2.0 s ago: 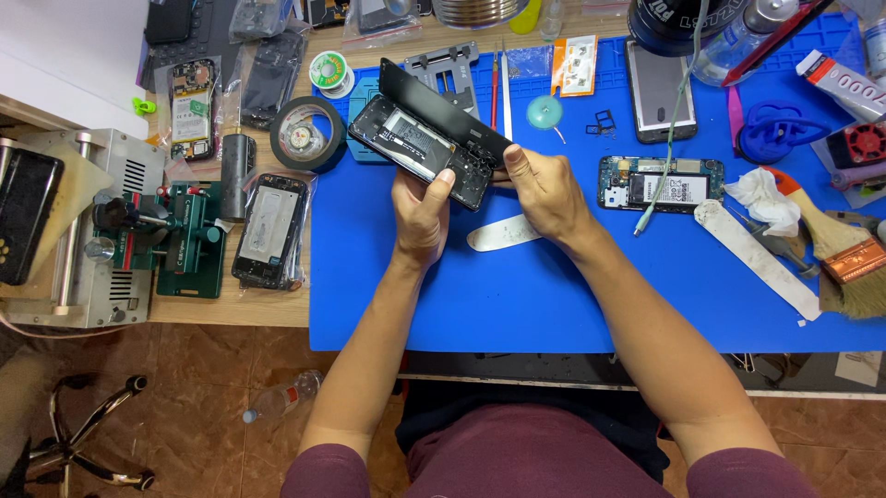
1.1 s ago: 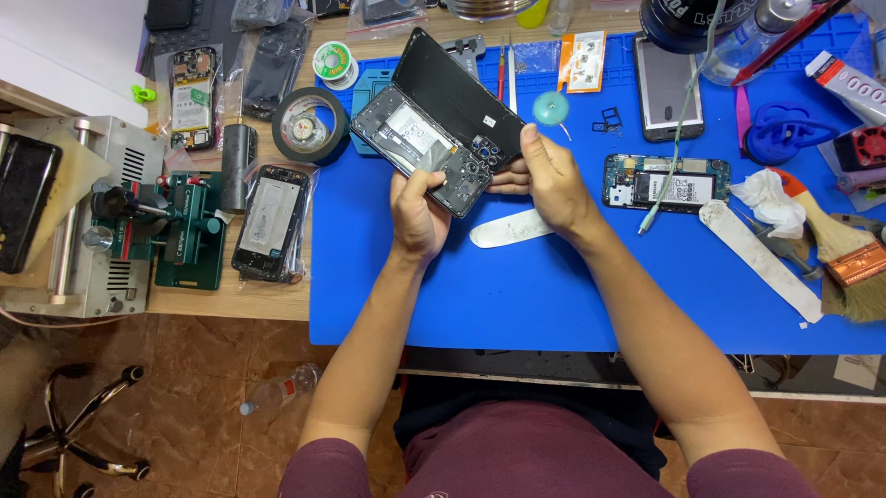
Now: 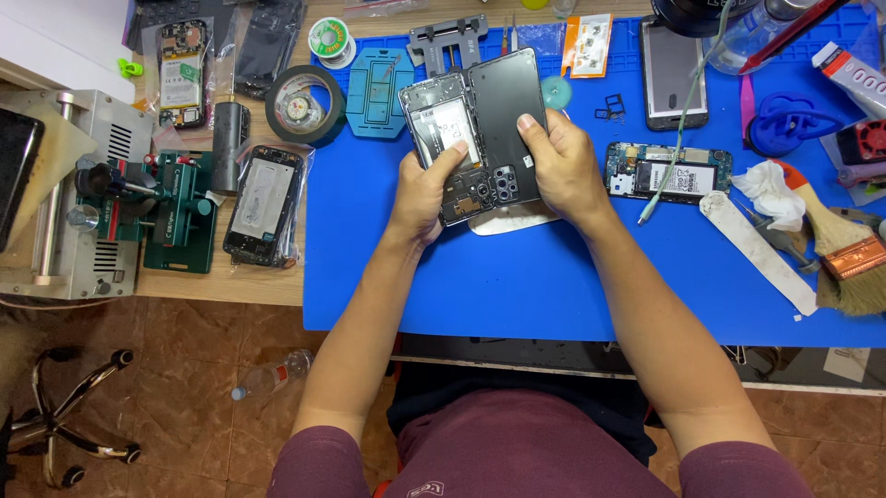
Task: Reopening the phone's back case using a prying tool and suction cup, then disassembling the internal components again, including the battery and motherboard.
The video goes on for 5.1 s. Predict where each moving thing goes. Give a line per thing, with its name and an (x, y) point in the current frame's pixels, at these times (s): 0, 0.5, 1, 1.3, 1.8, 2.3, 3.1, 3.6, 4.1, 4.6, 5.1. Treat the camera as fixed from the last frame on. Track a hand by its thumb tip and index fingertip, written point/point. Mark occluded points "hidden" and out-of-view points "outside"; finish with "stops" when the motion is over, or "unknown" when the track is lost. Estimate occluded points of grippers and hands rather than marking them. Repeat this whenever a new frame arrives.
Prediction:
opened smartphone with exposed battery: (447, 147) (444, 143) (428, 136) (423, 136) (412, 135) (395, 165) (420, 214) (411, 221) (411, 221) (402, 231) (432, 214)
black phone back cover: (511, 126) (515, 123) (529, 110) (535, 107) (557, 98) (528, 92) (517, 102) (479, 156) (310, 125) (336, 118) (367, 117)
left hand: (472, 146)/(469, 141) (465, 147)/(465, 140) (454, 140)/(460, 121) (448, 136)/(456, 118) (435, 135)/(441, 117) (405, 166)/(403, 144) (430, 203)/(402, 172) (429, 131)/(412, 99) (309, 173)/(279, 138) (322, 154)/(300, 120) (320, 153)/(309, 131)
right hand: (525, 118)/(517, 145) (533, 119)/(519, 138) (539, 101)/(522, 115) (545, 96)/(526, 110) (573, 98)/(556, 101) (549, 100)/(537, 96) (550, 111)/(537, 106) (515, 138)/(502, 137) (498, 146)/(507, 165) (433, 253)/(379, 195) (444, 254)/(435, 189)

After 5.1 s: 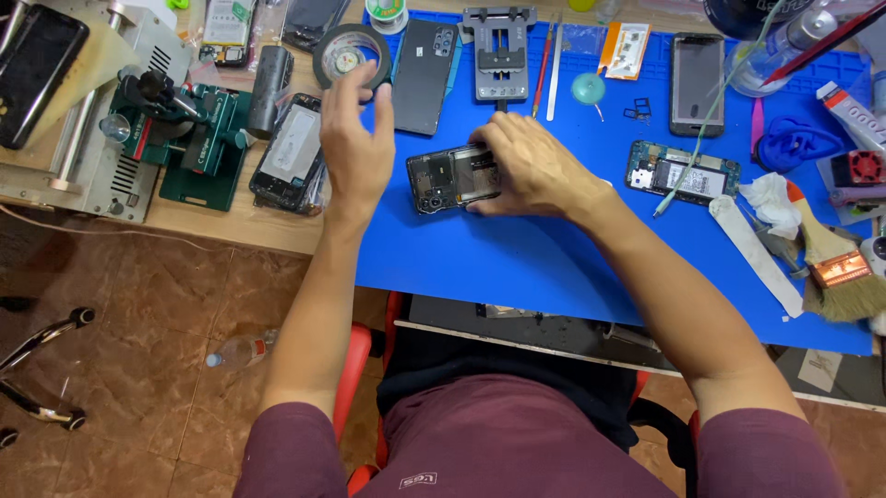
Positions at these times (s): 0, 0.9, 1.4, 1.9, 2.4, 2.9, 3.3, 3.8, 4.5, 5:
opened smartphone with exposed battery: (471, 177) (503, 44) (503, 49) (505, 53) (503, 57) (494, 53) (462, 33) (442, 25) (459, 25) (469, 31)
thin metal tweezers: (555, 72) (555, 72) (555, 72) (555, 72) (555, 72) (555, 72) (555, 72) (559, 75) (550, 120) (551, 121)
left hand: (384, 93)/(377, 71) (525, 61)/(521, 22) (524, 67)/(528, 25) (526, 71)/(534, 33) (524, 80)/(523, 37) (520, 81)/(517, 36) (486, 48)/(483, 6) (439, 30)/(465, 1) (484, 42)/outside (496, 49)/(504, 11)
right hand: (475, 218)/(478, 153) (563, 112)/(561, 96) (555, 122)/(556, 117) (546, 127)/(551, 116) (543, 128)/(548, 123) (545, 127)/(545, 118) (582, 99)/(580, 87) (561, 52)/(567, 35) (560, 127)/(553, 102) (560, 126)/(552, 104)

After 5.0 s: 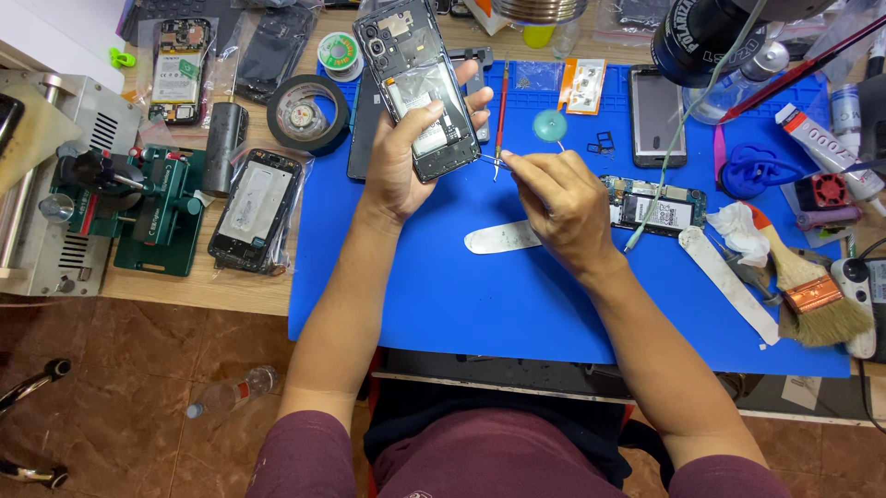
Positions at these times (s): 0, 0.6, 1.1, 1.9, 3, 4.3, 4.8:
thin metal tweezers: (512, 167) (512, 171) (510, 184) (513, 178) (499, 175) (501, 179) (502, 186)
left hand: (445, 110)/(452, 67) (449, 114)/(461, 77) (448, 114)/(459, 76) (442, 112)/(445, 69) (450, 117)/(442, 72) (457, 122)/(450, 75) (454, 125)/(446, 73)
right hand: (519, 177)/(508, 159) (519, 180)/(504, 166) (508, 197)/(501, 176) (510, 192)/(504, 169) (495, 191)/(486, 161) (500, 184)/(489, 176) (492, 192)/(492, 186)

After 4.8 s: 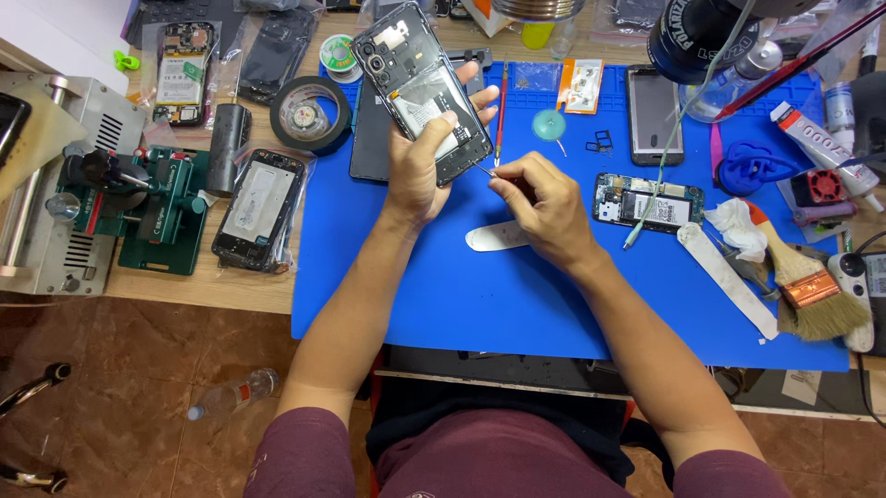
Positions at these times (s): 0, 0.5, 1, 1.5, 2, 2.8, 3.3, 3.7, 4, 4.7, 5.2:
opened smartphone with exposed battery: (421, 94) (425, 96) (422, 95) (420, 96) (431, 100) (431, 100) (425, 100) (424, 99) (422, 97) (413, 112) (410, 114)
left hand: (456, 122)/(448, 71) (458, 122)/(453, 75) (455, 116)/(451, 75) (453, 117)/(440, 74) (463, 123)/(451, 77) (464, 123)/(456, 81) (458, 120)/(448, 76) (458, 118)/(446, 76) (438, 106)/(427, 61) (399, 102)/(448, 93) (398, 101)/(447, 94)

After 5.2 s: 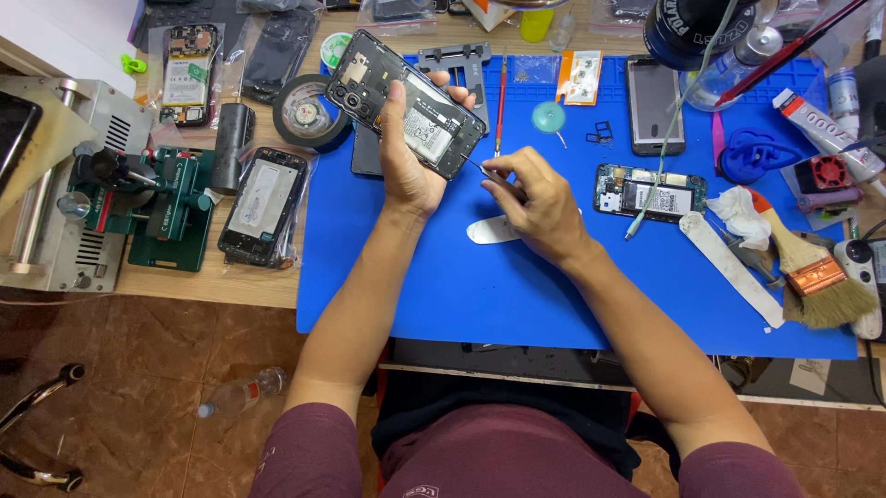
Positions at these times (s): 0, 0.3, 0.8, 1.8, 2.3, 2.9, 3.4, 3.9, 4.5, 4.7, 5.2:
opened smartphone with exposed battery: (407, 105) (409, 106) (418, 104) (471, 112) (476, 120) (452, 106) (483, 139) (481, 133) (431, 101) stops
thin metal tweezers: (498, 178) (500, 186) (536, 160) (548, 167) (546, 178) (555, 162) (557, 158) (562, 152) (550, 157) stops
left hand: (395, 93)/(443, 85) (400, 93)/(447, 86) (409, 93)/(459, 87) (522, 155)/(493, 74) (522, 165)/(512, 86) (502, 147)/(479, 61) (518, 167)/(515, 88) (527, 162)/(512, 83) (480, 138)/(455, 50) stops
right hand: (485, 192)/(486, 169) (480, 200)/(488, 167) (525, 164)/(521, 155) (534, 161)/(529, 151) (537, 177)/(546, 180) (526, 162)/(531, 144) (535, 153)/(538, 158) (545, 156)/(547, 159) (536, 154)/(524, 134) (530, 154)/(518, 133) (527, 155)/(518, 132)

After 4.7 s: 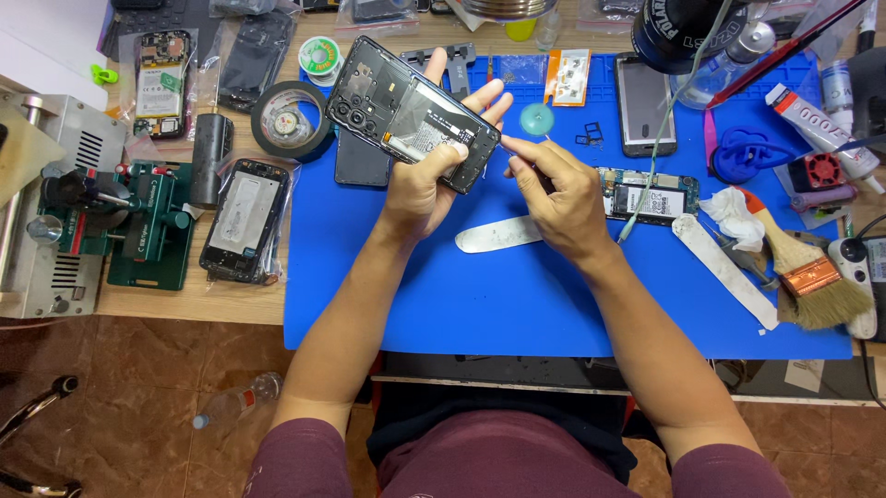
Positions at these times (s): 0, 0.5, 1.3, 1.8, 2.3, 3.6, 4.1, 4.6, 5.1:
opened smartphone with exposed battery: (415, 115) (417, 116) (420, 120) (425, 123) (423, 118) (422, 115) (428, 117) (431, 121) (438, 128)
thin metal tweezers: (534, 170) (532, 169) (532, 169) (531, 169) (540, 169) (545, 169) (537, 175) (529, 168) (558, 162)
left hand: (468, 155)/(441, 61) (471, 154)/(440, 63) (473, 158)/(442, 70) (476, 159)/(447, 80) (473, 159)/(448, 72) (468, 163)/(451, 73) (474, 165)/(459, 76) (472, 171)/(464, 83) (473, 181)/(489, 100)
right hand: (516, 166)/(503, 145) (513, 168)/(504, 143) (515, 165)/(504, 144) (522, 160)/(507, 142) (518, 166)/(517, 137) (523, 168)/(520, 141) (522, 171)/(509, 155) (524, 166)/(507, 150) (530, 156)/(532, 148)

